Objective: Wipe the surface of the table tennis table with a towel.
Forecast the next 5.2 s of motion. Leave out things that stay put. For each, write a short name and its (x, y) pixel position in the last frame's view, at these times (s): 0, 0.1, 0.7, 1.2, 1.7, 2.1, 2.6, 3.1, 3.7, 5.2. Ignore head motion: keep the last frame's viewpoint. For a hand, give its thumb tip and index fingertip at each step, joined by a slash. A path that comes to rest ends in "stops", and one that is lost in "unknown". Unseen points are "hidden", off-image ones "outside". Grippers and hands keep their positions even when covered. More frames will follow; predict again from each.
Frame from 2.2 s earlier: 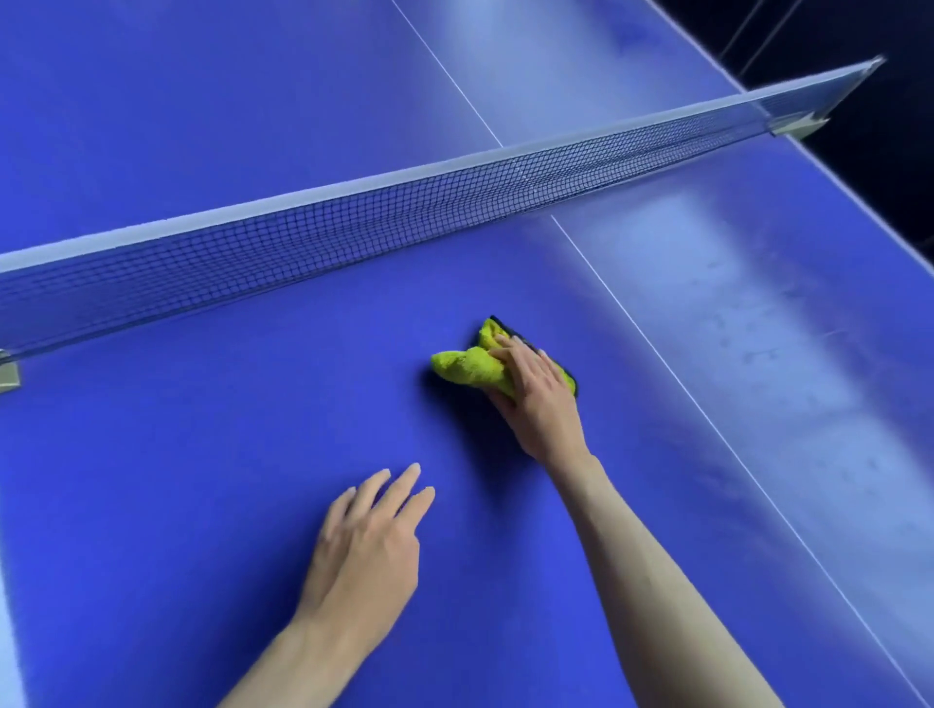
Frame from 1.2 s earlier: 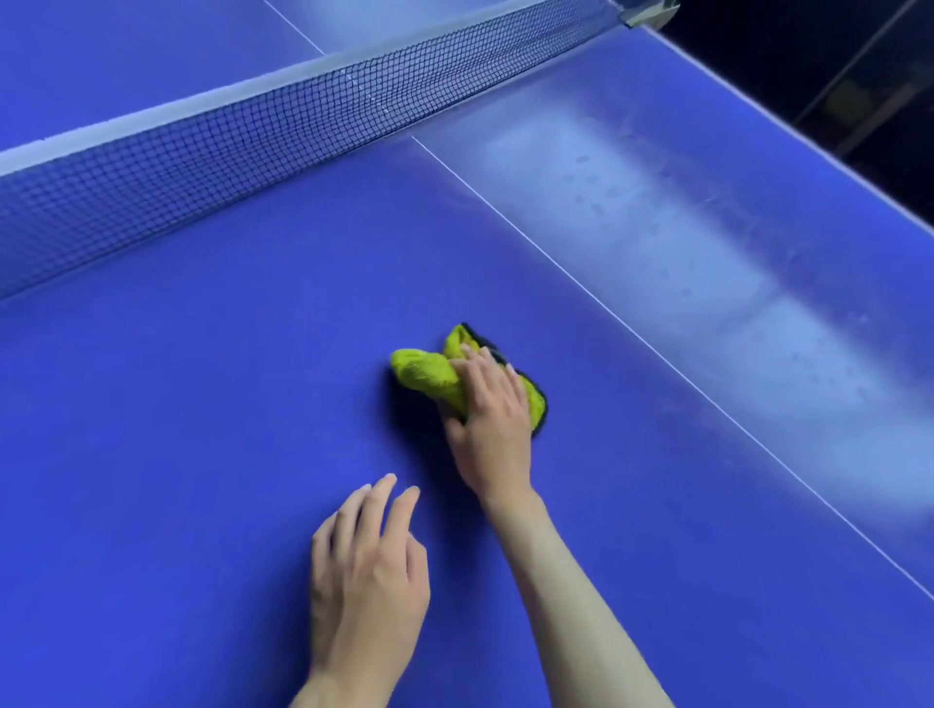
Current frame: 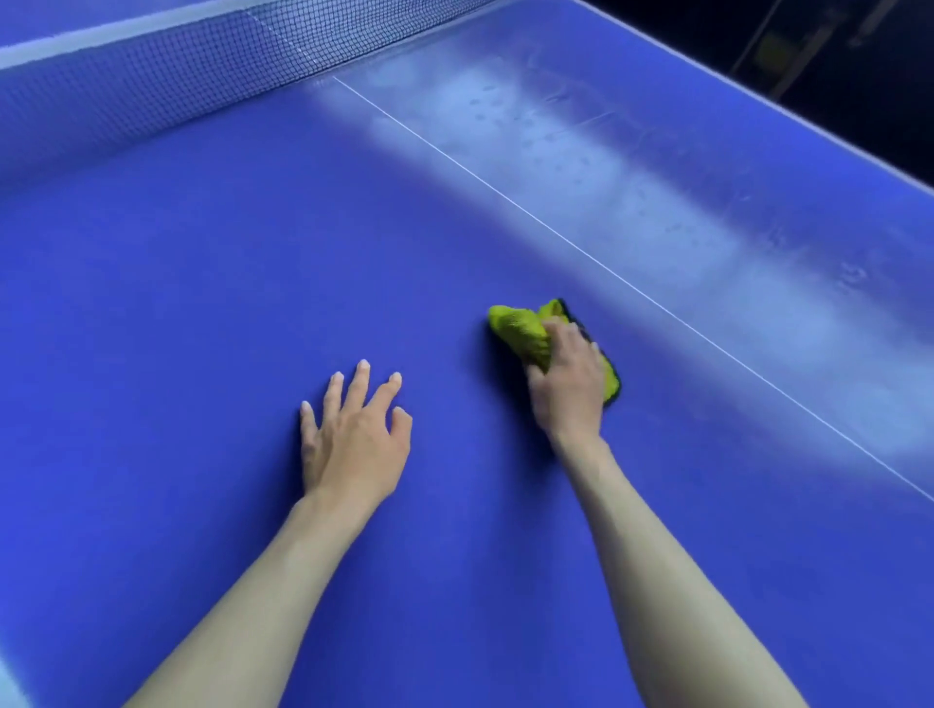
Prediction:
yellow-green towel with black trim: (553, 346) (511, 383) (626, 469) (767, 493) outside outside outside outside outside outside
left hand: (393, 410)/(391, 378) (407, 429)/(396, 403) (637, 615)/(628, 591) (727, 687)/(718, 612) (772, 688)/(757, 630) outside outside outside outside outside
right hand: (528, 365)/(546, 332) (493, 411)/(499, 370) (609, 505)/(604, 458) (733, 524)/(750, 472) (915, 539)/outside outside outside outside outside outside

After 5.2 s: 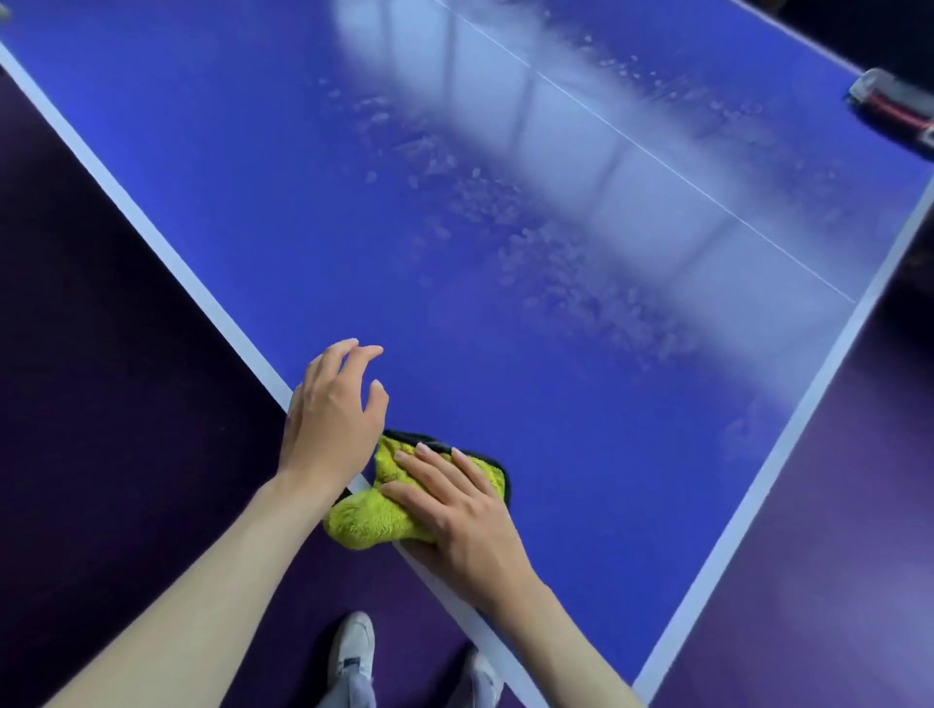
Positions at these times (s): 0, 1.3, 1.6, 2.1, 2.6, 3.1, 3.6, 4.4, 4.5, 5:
yellow-green towel with black trim: (416, 492) (527, 252) (525, 239) (286, 302) (447, 179) (260, 208) (422, 138) (386, 110) (423, 109) (145, 146)
left hand: (375, 385)/(373, 354) (288, 281)/(311, 265) (251, 266)/(269, 247) (201, 213)/(220, 194) (189, 231)/(208, 211) (145, 186)/(153, 163) (131, 163)/(128, 146) (108, 134)/(90, 124) (109, 131)/(91, 124) (63, 100)/(51, 125)
right hand: (397, 531)/(385, 486) (511, 269)/(519, 236) (499, 256)/(521, 224) (280, 332)/(264, 292) (422, 190)/(445, 168) (252, 233)/(243, 195) (402, 154)/(419, 126) (373, 126)/(382, 99) (405, 121)/(418, 96) (123, 172)/(110, 141)

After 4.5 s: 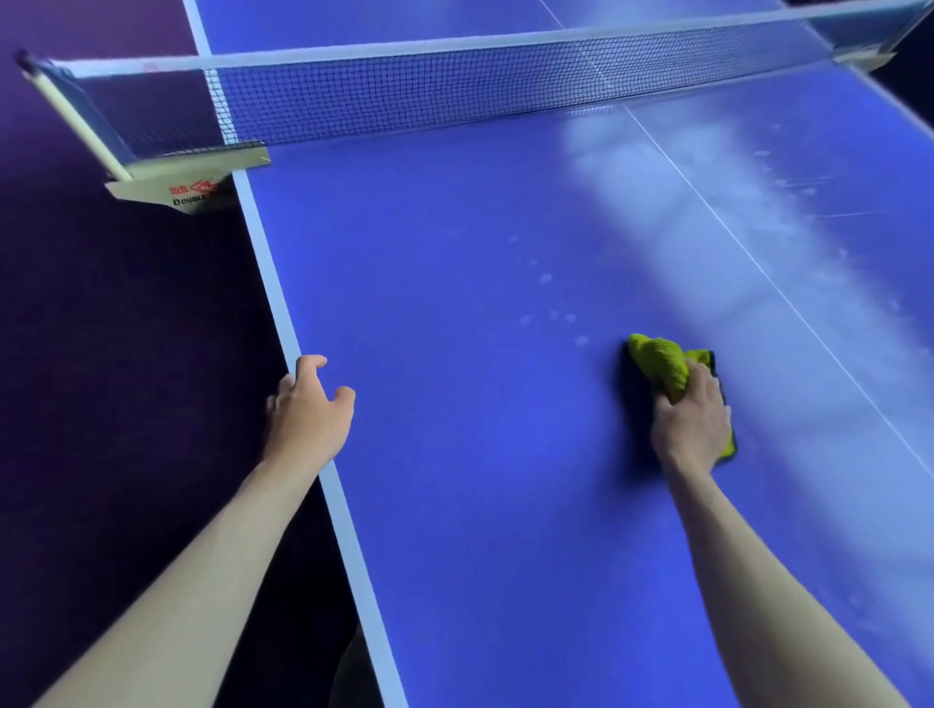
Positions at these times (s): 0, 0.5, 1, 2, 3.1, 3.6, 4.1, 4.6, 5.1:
yellow-green towel with black trim: (684, 391) (366, 393) (628, 305) (516, 260) (318, 218) (455, 151) (302, 198) (204, 255) (18, 243)
left hand: (339, 385)/(320, 357) (301, 326)/(277, 334) (289, 281)/(282, 297) (290, 223)/(288, 233) (249, 162)/(259, 158) (240, 179)/(250, 173) (220, 173)/(234, 176) (98, 138)/(120, 118) outside
right hand: (657, 398)/(681, 369) (336, 430)/(333, 383) (600, 309)/(626, 288) (484, 272)/(511, 245) (306, 247)/(296, 208) (427, 152)/(454, 139) (273, 218)/(277, 192) (197, 279)/(198, 234) (9, 286)/(20, 210)

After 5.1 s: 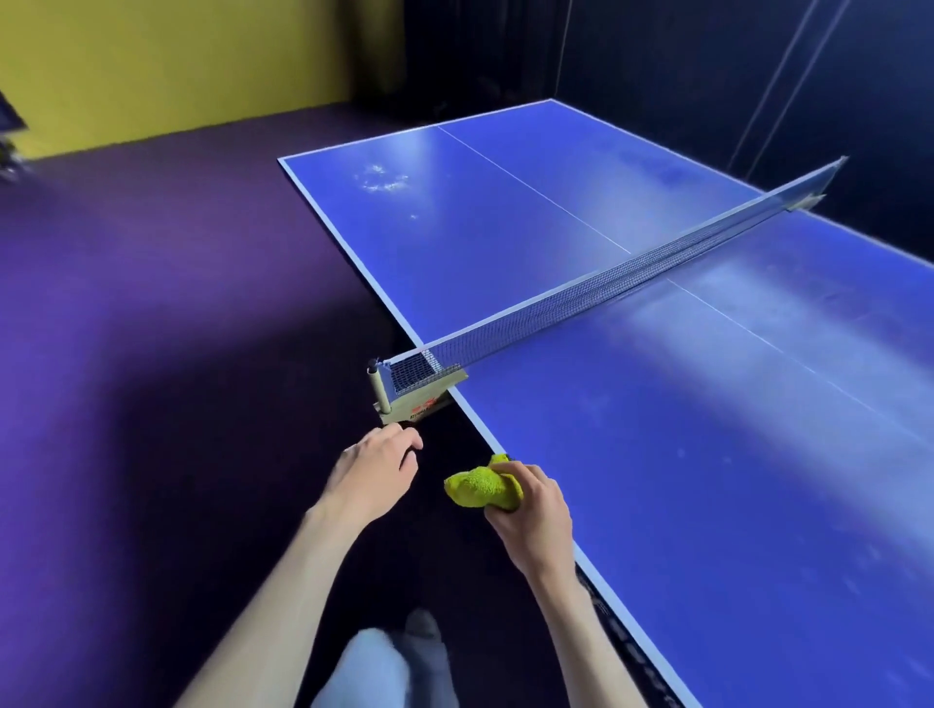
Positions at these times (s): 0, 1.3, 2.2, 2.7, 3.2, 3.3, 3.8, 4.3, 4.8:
yellow-green towel with black trim: (489, 488) (396, 278) (461, 266) (532, 262) (646, 259) (647, 266) (563, 298) (608, 278) (570, 265)
left hand: (412, 448)/(421, 442) (334, 291)/(345, 295) (429, 230)/(434, 237) (517, 232)/(527, 231) (532, 249)/(542, 249) (532, 250)/(542, 249) (535, 244)/(548, 239) (529, 247)/(546, 241) (527, 247)/(548, 241)
right hand: (488, 512)/(489, 470) (389, 289)/(405, 272) (453, 272)/(471, 265) (526, 267)/(541, 258) (636, 263)/(650, 253) (633, 271)/(650, 259) (541, 303)/(565, 288) (593, 284)/(610, 269) (552, 270)/(568, 254)

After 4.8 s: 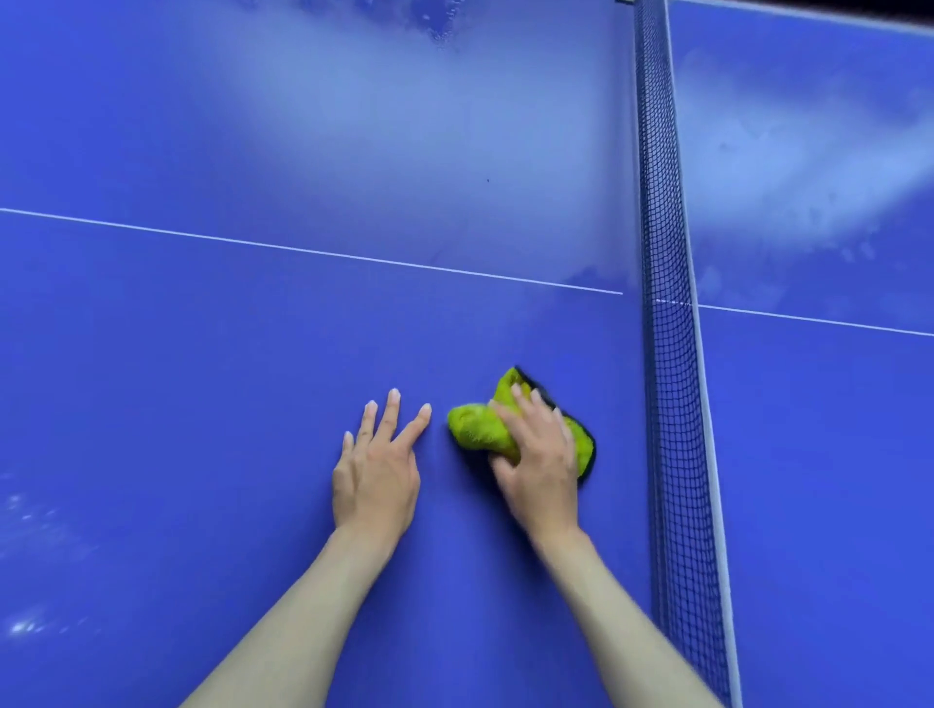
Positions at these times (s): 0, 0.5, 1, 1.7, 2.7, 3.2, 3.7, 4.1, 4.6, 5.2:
yellow-green towel with black trim: (521, 426) (489, 349) (421, 434) (412, 292) (327, 276) (177, 516) (267, 264) (166, 478) (174, 341) (10, 489)
left hand: (399, 449)/(426, 399) (314, 427)/(334, 377) (309, 418)/(337, 375) (226, 422)/(245, 370) (167, 427)/(179, 370) (87, 401)/(123, 350) (80, 422)/(130, 353) (66, 410)/(128, 352) outside outside
right hand: (496, 464)/(493, 402) (473, 375)/(466, 326) (402, 474)/(387, 413) (391, 318)/(389, 274) (311, 301)/(306, 257) (164, 568)/(127, 511) (247, 285)/(246, 245) (142, 531)/(116, 462) (156, 372)/(160, 322) outside

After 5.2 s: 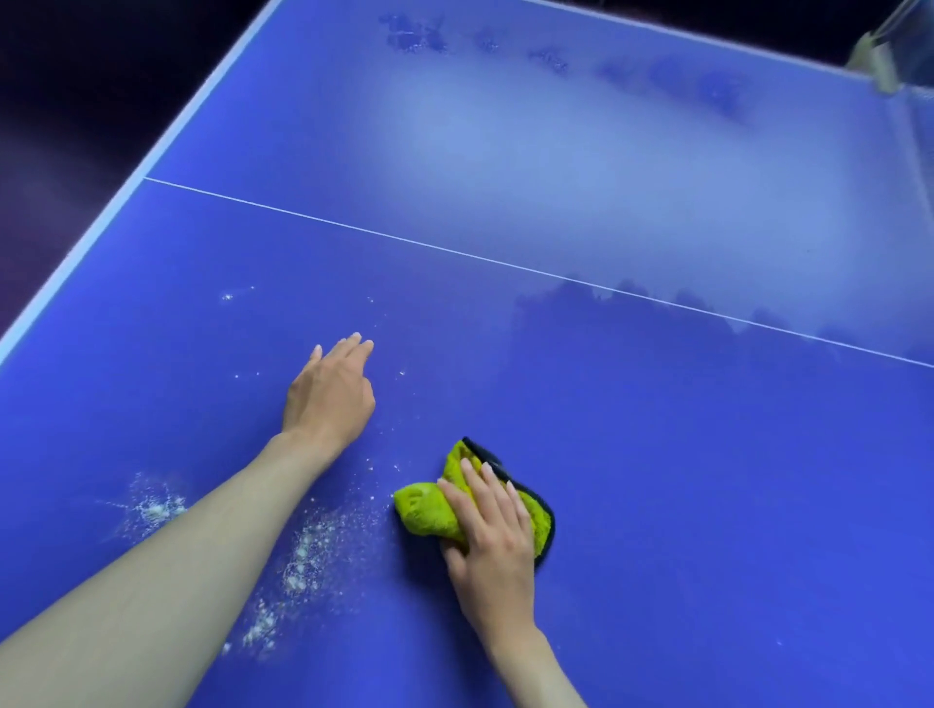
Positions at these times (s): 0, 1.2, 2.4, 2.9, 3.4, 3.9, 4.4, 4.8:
yellow-green towel with black trim: (474, 505) (422, 429) (440, 274) (372, 439) (358, 450) (385, 252) (220, 474) (324, 295)
left hand: (349, 377)/(361, 337) (315, 382)/(339, 345) (291, 394)/(323, 335) (263, 390)/(298, 339) (185, 405)/(202, 349) (147, 372)/(166, 308) (119, 347)/(164, 311) (107, 356)/(154, 297)
right hand: (449, 551)/(439, 481) (412, 465)/(390, 414) (418, 285)/(425, 253) (349, 483)/(336, 428) (338, 487)/(324, 431) (365, 269)/(375, 236) (187, 523)/(179, 455) (305, 313)/(318, 277)

